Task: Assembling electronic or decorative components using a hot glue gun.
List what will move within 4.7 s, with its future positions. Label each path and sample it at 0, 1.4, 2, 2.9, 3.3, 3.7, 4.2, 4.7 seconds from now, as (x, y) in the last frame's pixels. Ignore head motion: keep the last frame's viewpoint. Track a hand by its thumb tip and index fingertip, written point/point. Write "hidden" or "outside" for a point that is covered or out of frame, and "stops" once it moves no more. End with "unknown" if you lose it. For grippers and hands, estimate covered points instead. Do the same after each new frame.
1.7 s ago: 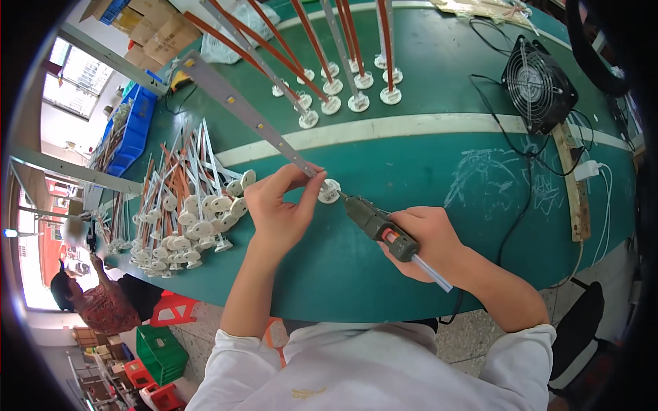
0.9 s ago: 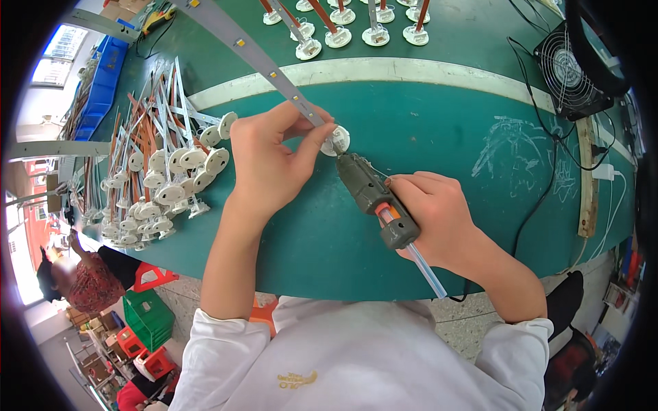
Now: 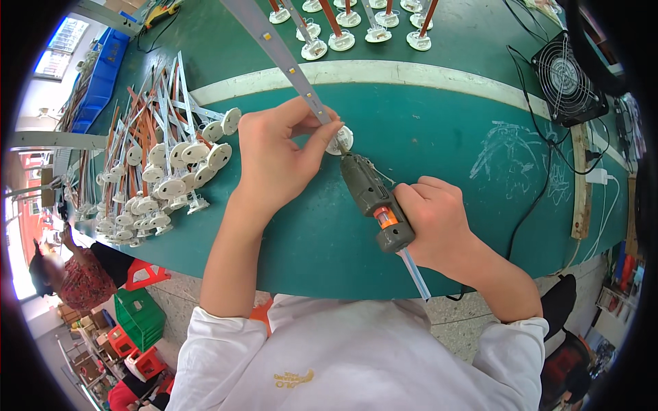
dark green hot glue gun: (375, 202) (375, 200) (385, 193) (381, 203) (373, 193) (371, 192) (379, 184) (377, 188)
LED strip with round white base: (280, 53) (257, 48) (222, 48) (276, 40) (292, 46) (301, 50) stops
left hand: (336, 125)/(331, 118) (337, 127)/(334, 119) (318, 110)/(318, 115) (327, 124)/(327, 111) (330, 124)/(331, 111) stops
right hand: (386, 220)/(410, 215) (394, 222)/(405, 213) (404, 216)/(413, 203) (399, 221)/(408, 212) (389, 214)/(401, 205) (389, 215)/(399, 204) (391, 206)/(405, 201) (390, 207)/(405, 204)

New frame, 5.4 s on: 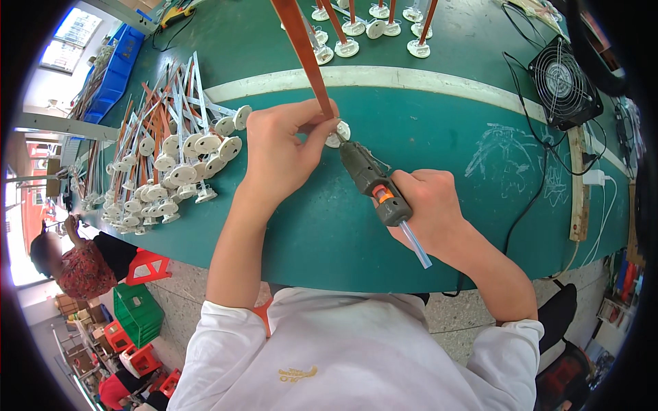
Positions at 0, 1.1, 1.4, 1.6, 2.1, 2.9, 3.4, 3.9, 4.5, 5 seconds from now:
dark green hot glue gun: (375, 183) (383, 178) (436, 128) (441, 132) (428, 135) (412, 136) (391, 153) (395, 155) (401, 156) (404, 158)
LED strip with round white base: (306, 53) (207, 64) (202, 59) outside outside outside outside outside stops
left hand: (329, 120)/(332, 112) (332, 125)/(333, 117) (311, 105)/(308, 102) (307, 64)/(305, 58) (392, 37)/(388, 33) (422, 33)/(417, 29) (460, 47)/(459, 42) (432, 55)/(424, 42) (155, 136)/(147, 132) (174, 120)/(166, 131)
right hand: (384, 206)/(404, 200) (383, 197)/(398, 190) (430, 139)/(415, 130) (431, 145)/(421, 140) (412, 150)/(408, 150) (396, 159)/(396, 155) (382, 182)/(388, 175) (386, 182)/(392, 171) (395, 182)/(402, 182) (398, 185)/(405, 185)

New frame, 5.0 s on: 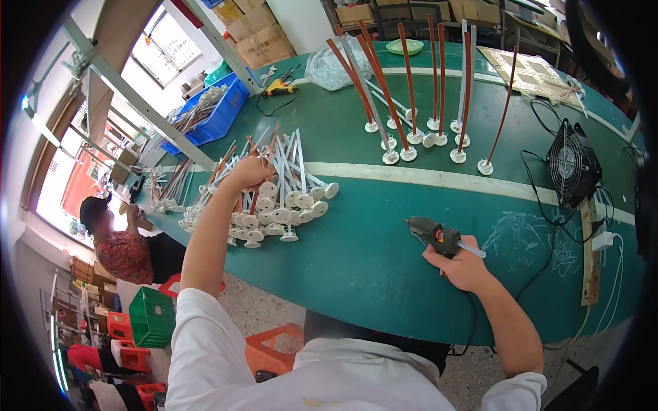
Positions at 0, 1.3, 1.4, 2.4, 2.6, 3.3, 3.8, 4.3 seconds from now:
dark green hot glue gun: (437, 236) (416, 257) (415, 255) (410, 263) (407, 266) stops
LED strip with round white base: (263, 152) (354, 143) (358, 146) (340, 168) (340, 169) (349, 165) (348, 166) (340, 164)
left hand: (271, 175)/(262, 181) (388, 202)/(386, 196) (390, 202)/(389, 196) (386, 211)/(379, 214) stops
right hand: (430, 255)/(436, 258) (423, 270)/(429, 265) (422, 269)/(427, 264) (419, 278)/(421, 263) (416, 283)/(423, 272) (416, 285)/(420, 270) (416, 284)/(423, 271) (418, 287)/(424, 275)

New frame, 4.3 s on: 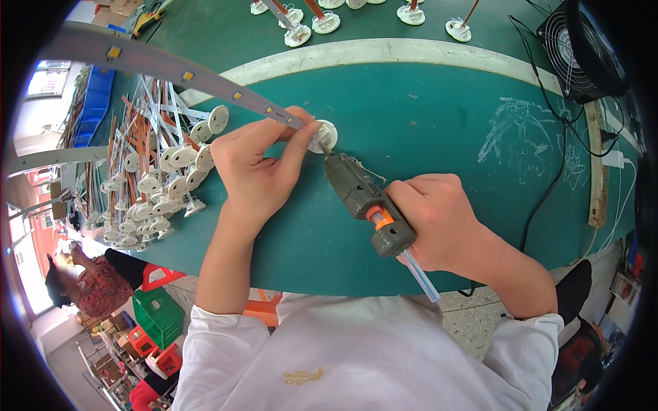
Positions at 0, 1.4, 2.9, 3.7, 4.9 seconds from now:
dark green hot glue gun: (369, 203) (379, 198) (376, 199) (381, 197) (372, 204)
LED strip with round white base: (206, 82) (224, 150) (244, 158) hidden (215, 172)

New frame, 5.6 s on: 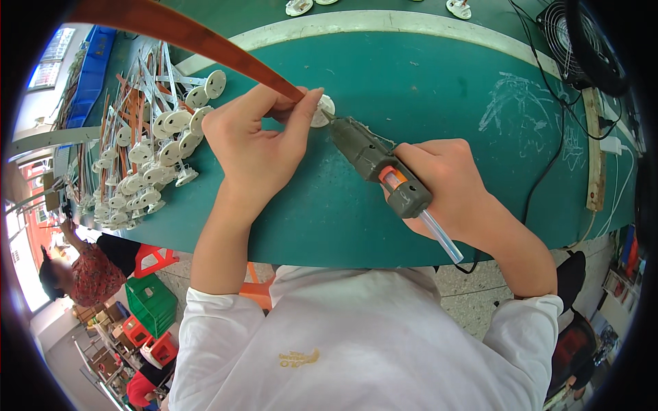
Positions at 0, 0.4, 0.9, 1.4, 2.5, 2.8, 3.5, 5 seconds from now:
dark green hot glue gun: (380, 166) (393, 140) (436, 184) (436, 149) (443, 149) (409, 158) (380, 172) (379, 174)
LED strip with round white base: (224, 51) (170, 54) outside outside outside stops
LED strip with round white base: hidden hidden hidden hidden (118, 94) (75, 150) (193, 7) (205, 41)
left hand: (316, 92)/(303, 94) (305, 86)/(295, 87) outside outside (151, 121)/(145, 129) (102, 181)/(99, 188) (312, 77)/(302, 63) (323, 94)/(316, 90)
right hand: (393, 188)/(408, 178) (397, 165)/(411, 161) (417, 176)/(437, 162) (419, 160)/(439, 132) (425, 165)/(431, 141) (405, 171)/(408, 141) (403, 190)/(403, 157) (402, 197)/(415, 181)

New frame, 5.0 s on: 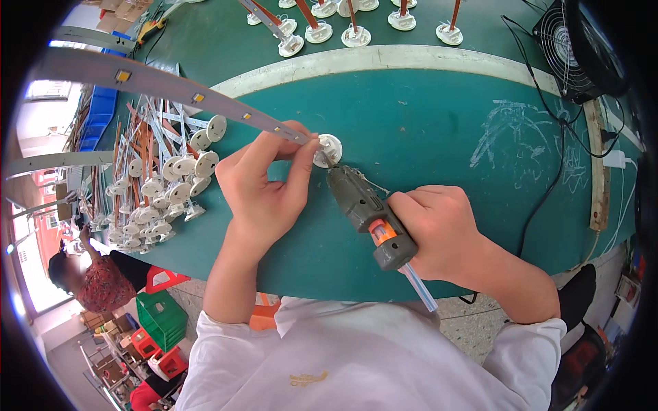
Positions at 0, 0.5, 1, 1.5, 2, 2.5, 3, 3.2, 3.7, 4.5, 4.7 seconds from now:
dark green hot glue gun: (370, 216) (385, 214) (370, 215) (373, 215) (375, 215) (378, 210) (379, 210) (376, 214) (376, 215) (375, 226) (373, 228)
LED strip with round white base: (200, 98) (215, 87) (231, 86) (227, 89) (223, 92) (192, 123) (189, 92) (182, 97) (178, 103) (187, 123) (202, 106)

